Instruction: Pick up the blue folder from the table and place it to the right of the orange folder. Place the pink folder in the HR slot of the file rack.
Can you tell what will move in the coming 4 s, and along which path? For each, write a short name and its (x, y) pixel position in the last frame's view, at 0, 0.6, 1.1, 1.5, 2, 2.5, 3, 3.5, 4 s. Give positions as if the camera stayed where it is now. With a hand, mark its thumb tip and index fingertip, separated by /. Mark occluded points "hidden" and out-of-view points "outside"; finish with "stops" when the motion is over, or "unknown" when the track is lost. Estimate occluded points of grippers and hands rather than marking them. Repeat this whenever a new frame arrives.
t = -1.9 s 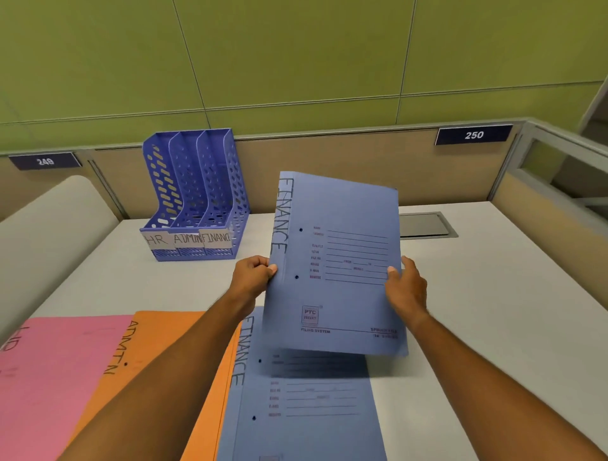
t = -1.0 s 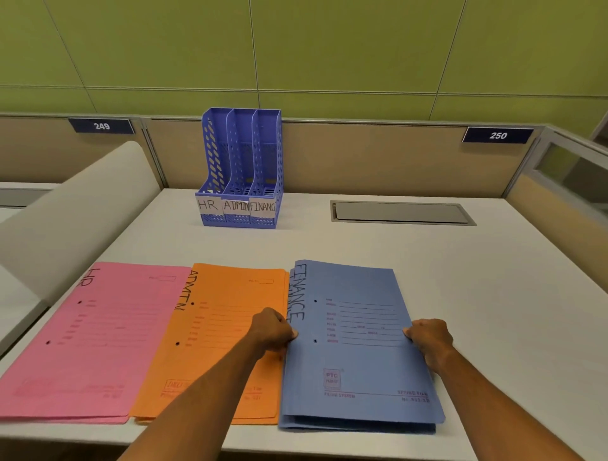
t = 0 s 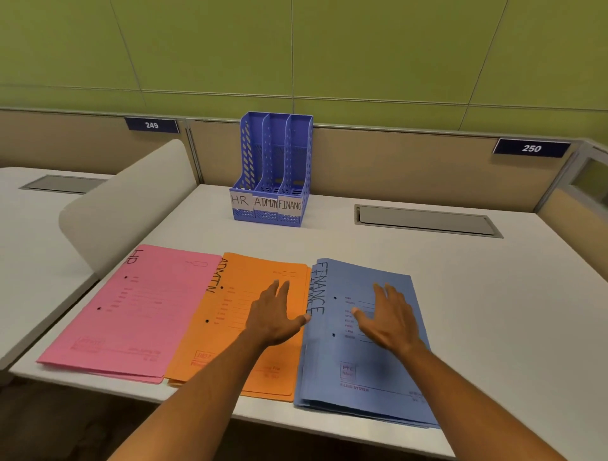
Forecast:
pink HR folder: (143, 306) (143, 306) (143, 306) (143, 306) (143, 306) (143, 306) (148, 307) (129, 268) (124, 184)
left hand: (309, 314)/(285, 279) (262, 331)/(227, 292) (175, 325)/(154, 285) (153, 312)/(137, 274) (154, 289)/(139, 260) (147, 285)/(131, 257) (121, 275)/(118, 269) (111, 229)/(110, 225) (106, 164)/(104, 160)
right hand: (354, 307)/(376, 282) (289, 324)/(313, 281) (195, 318)/(232, 279) (159, 309)/(203, 275) (160, 285)/(200, 257) (165, 278)/(202, 253) (159, 274)/(195, 248) (162, 226)/(189, 202) (178, 150)/(188, 125)

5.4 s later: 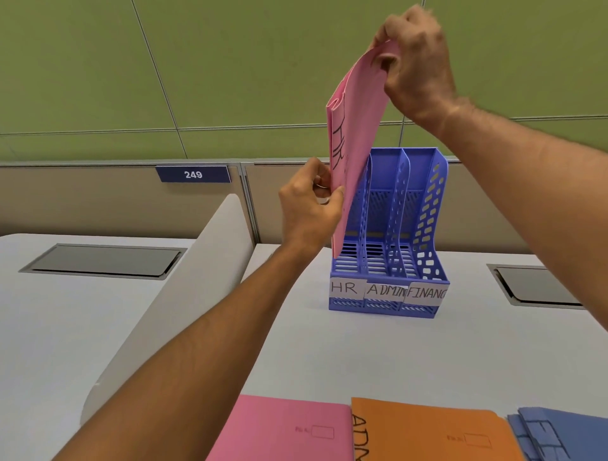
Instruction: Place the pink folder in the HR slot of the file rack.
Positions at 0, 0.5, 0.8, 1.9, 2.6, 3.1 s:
pink HR folder: (353, 147) (350, 176) (349, 194) (346, 210) stops
left hand: (349, 185)/(332, 180) (346, 208)/(330, 197) (348, 212)/(334, 201) (353, 231)/(325, 198) (346, 214)/(334, 199) (344, 236)/(309, 189)
right hand: (387, 53)/(378, 42) (376, 96)/(366, 87) (369, 126)/(360, 118) (365, 174)/(352, 140) (362, 172)/(355, 148) (359, 190)/(373, 145)

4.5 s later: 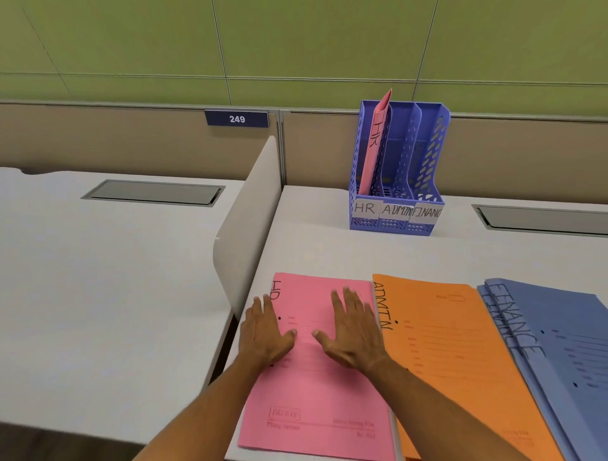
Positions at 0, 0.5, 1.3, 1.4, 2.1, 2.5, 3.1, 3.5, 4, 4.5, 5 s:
pink HR folder: (320, 359) (320, 357) (307, 288) (307, 262) (354, 160) (385, 123) (384, 111) (385, 109) (377, 135) (373, 141) (374, 145)
left hand: (295, 329)/(263, 295) (278, 327)/(268, 317) (262, 251)/(261, 250) (261, 234)/(260, 233) (316, 152)/(315, 150) (361, 136)/(355, 134) (379, 131)/(373, 128) (381, 126)/(376, 123) (380, 135)/(370, 121) (379, 148)/(363, 119) (377, 163)/(352, 122)
right hand: (314, 328)/(336, 288) (311, 352)/(330, 312) (316, 270)/(329, 239) (325, 242)/(337, 213) (410, 93)/(405, 80) (431, 47)/(426, 42) (418, 42)/(412, 38) (421, 40)/(410, 35) (397, 78)/(390, 74) (384, 112)/(385, 95) (385, 148)/(403, 116)

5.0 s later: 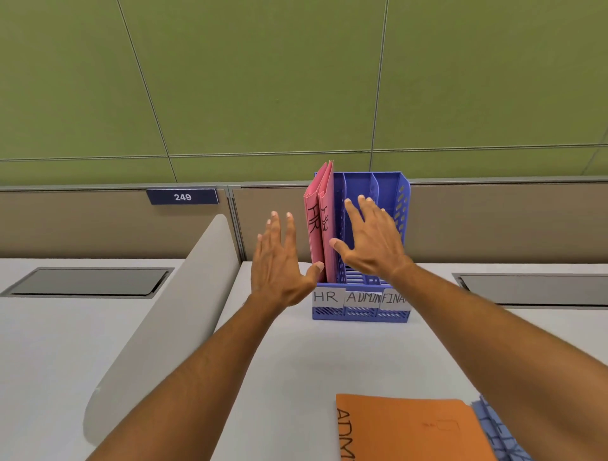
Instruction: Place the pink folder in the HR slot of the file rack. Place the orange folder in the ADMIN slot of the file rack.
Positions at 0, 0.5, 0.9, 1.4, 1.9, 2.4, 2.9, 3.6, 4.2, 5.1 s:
orange ADMIN folder: (410, 431) (410, 431) (410, 431) (410, 431) (410, 431) outside outside (362, 401) (352, 276) (353, 193)
left hand: (321, 261)/(287, 213) (313, 327)/(277, 272) (317, 401)/(280, 334) outside/(314, 399) outside/(332, 432) outside outside (346, 418)/(343, 409) (332, 307)/(335, 312) (359, 234)/(349, 230)
right hand: (332, 239)/(350, 200) (335, 318)/(362, 269) (344, 398)/(379, 340) outside/(425, 413) outside/(452, 442) outside outside (440, 424)/(447, 359) (439, 235)/(450, 188) (388, 131)/(388, 113)

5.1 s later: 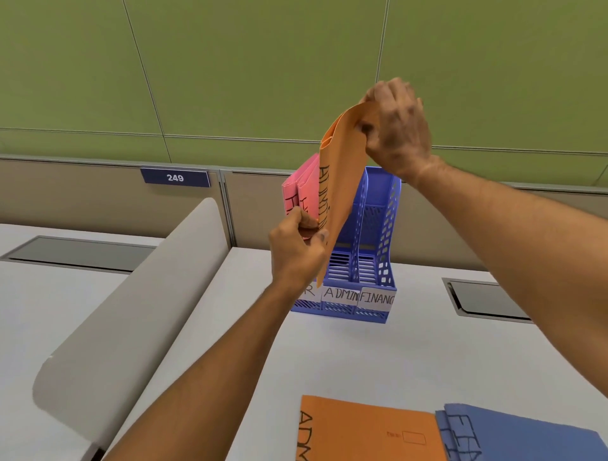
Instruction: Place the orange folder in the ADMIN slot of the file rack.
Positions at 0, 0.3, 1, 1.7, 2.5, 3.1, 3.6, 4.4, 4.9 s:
orange ADMIN folder: (340, 185) (346, 184) (343, 217) (351, 217) stops
orange ADMIN folder: (371, 432) (371, 432) (371, 432) (371, 432) (371, 432) (371, 432) (371, 432) outside (336, 425)
left hand: (329, 228)/(317, 223) (337, 220)/(328, 214) (337, 226)/(328, 218) (341, 254)/(320, 214) (344, 328)/(312, 269) outside/(312, 394) outside/(301, 457) outside (288, 416)/(289, 404)
right hand: (369, 121)/(371, 102) (375, 121)/(375, 101) (360, 169)/(355, 160) (353, 205)/(360, 168) (359, 305)/(383, 256) outside/(401, 388) outside/(400, 454) outside/(393, 459) (359, 435)/(382, 367)

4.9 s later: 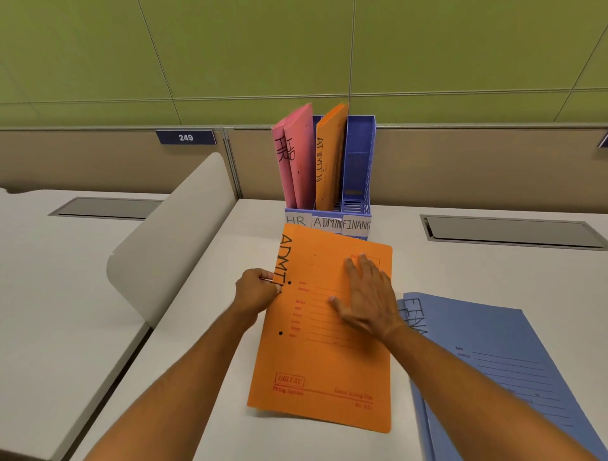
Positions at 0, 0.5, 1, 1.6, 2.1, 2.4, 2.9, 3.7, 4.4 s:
orange ADMIN folder: (326, 325) (326, 232) (324, 164) (322, 138) (330, 131) (330, 129) (327, 158) stops
left hand: (279, 287)/(280, 280) (274, 212)/(273, 209) (276, 162)/(269, 153) (299, 151)/(291, 141) (311, 145)/(303, 138) (313, 142)/(304, 136) (316, 165)/(308, 158) (319, 182)/(304, 147) (350, 246)/(328, 204)
right hand: (328, 295)/(348, 257) (348, 175)/(360, 143) (346, 91)/(346, 73) (339, 62)/(332, 54) (343, 59)/(339, 51) (342, 60)/(337, 50) (337, 104)/(331, 100) (328, 152)/(337, 119) (357, 241)/(382, 209)

